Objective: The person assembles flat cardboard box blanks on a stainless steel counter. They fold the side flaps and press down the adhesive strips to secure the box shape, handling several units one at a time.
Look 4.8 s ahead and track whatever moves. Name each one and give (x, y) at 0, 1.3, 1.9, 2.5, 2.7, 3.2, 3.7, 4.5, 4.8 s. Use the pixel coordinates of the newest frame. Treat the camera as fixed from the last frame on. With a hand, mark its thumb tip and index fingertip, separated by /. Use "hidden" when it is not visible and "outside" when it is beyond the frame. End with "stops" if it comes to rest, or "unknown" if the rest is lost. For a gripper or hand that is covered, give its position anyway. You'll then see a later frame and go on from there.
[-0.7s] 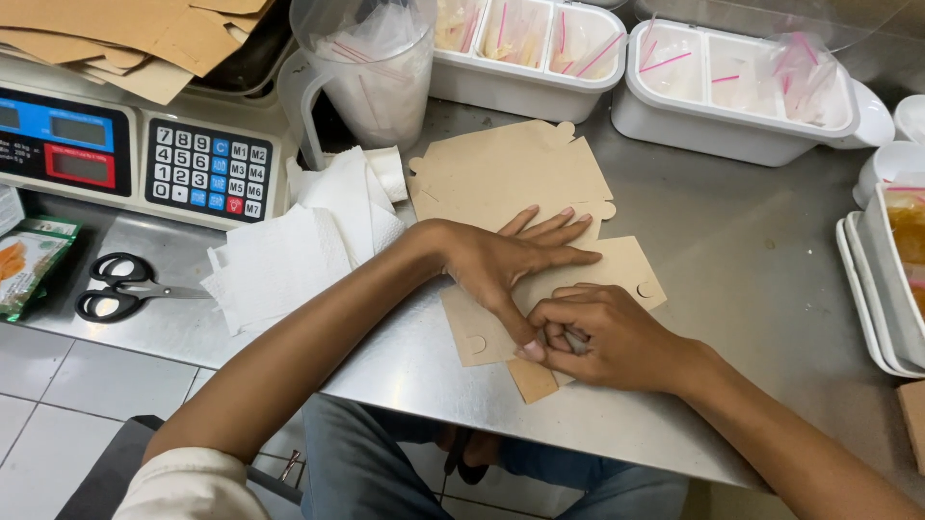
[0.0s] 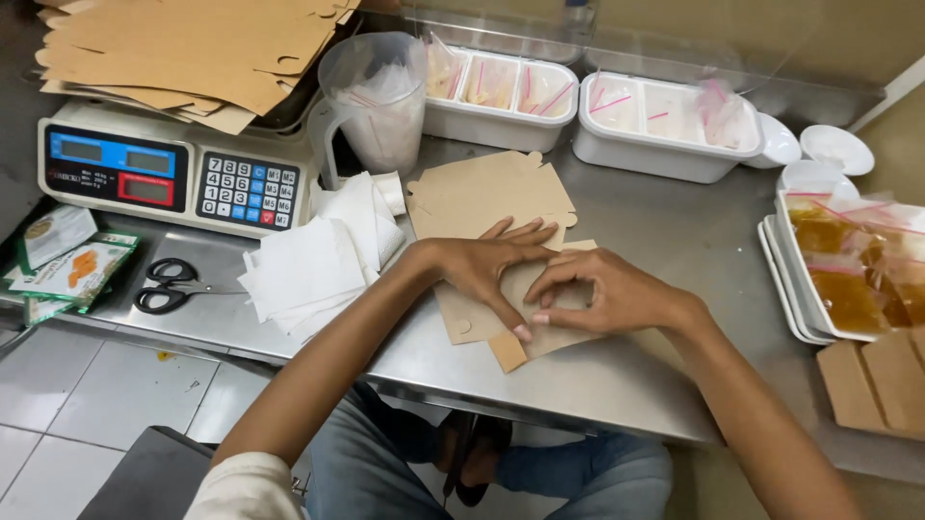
flat brown cardboard box blank: (499, 254) (498, 259) (499, 258) (499, 250) (501, 250) (505, 242) stops
left hand: (528, 341)/(566, 257) (494, 359)/(500, 334) (495, 363)/(486, 338) (496, 330)/(496, 317) (504, 334)/(516, 305) (540, 311)/(550, 292) (547, 314)/(569, 273) (554, 319)/(579, 225) (556, 319)/(581, 227)
right hand: (536, 322)/(528, 305) (617, 315)/(599, 294) (611, 310)/(606, 295) (593, 275)/(609, 284) (590, 277)/(610, 279) (571, 297)/(589, 287) (561, 327)/(566, 316) (565, 307)/(569, 302) (562, 300)/(569, 297)

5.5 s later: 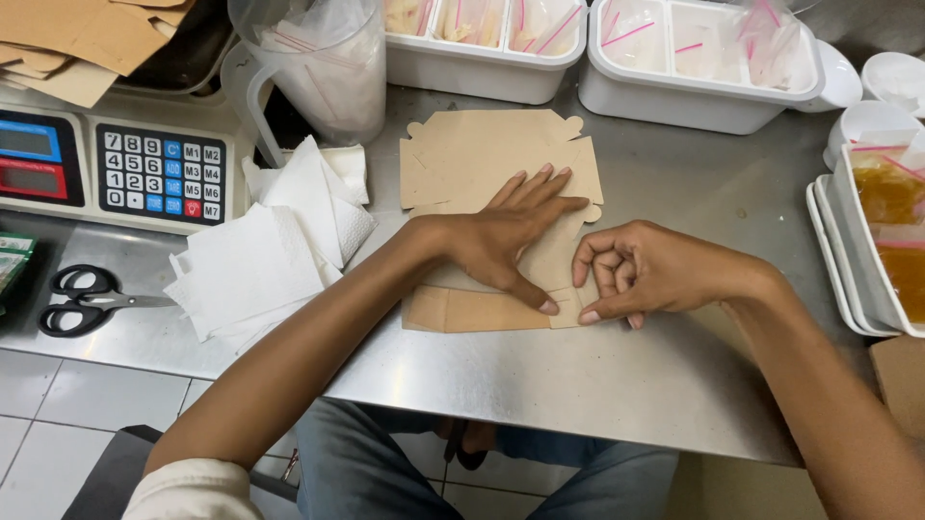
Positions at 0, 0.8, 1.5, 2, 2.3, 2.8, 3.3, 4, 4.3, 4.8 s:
right hand: (586, 327)/(580, 294) (580, 308)/(588, 301) (565, 295)/(598, 305) (574, 318)/(594, 309) (580, 328)/(590, 310) (567, 296)/(597, 306) (563, 289)/(589, 302) (570, 301)/(594, 308) (579, 324)/(592, 318) (577, 319)/(595, 319)

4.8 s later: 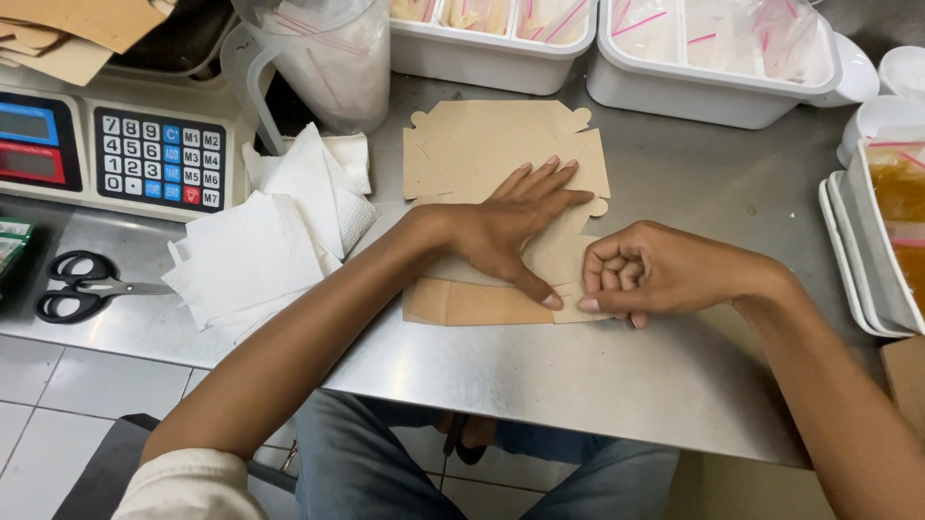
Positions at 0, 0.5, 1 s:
right hand: (581, 312)/(599, 312) (576, 290)/(608, 299) (580, 309)/(604, 312)

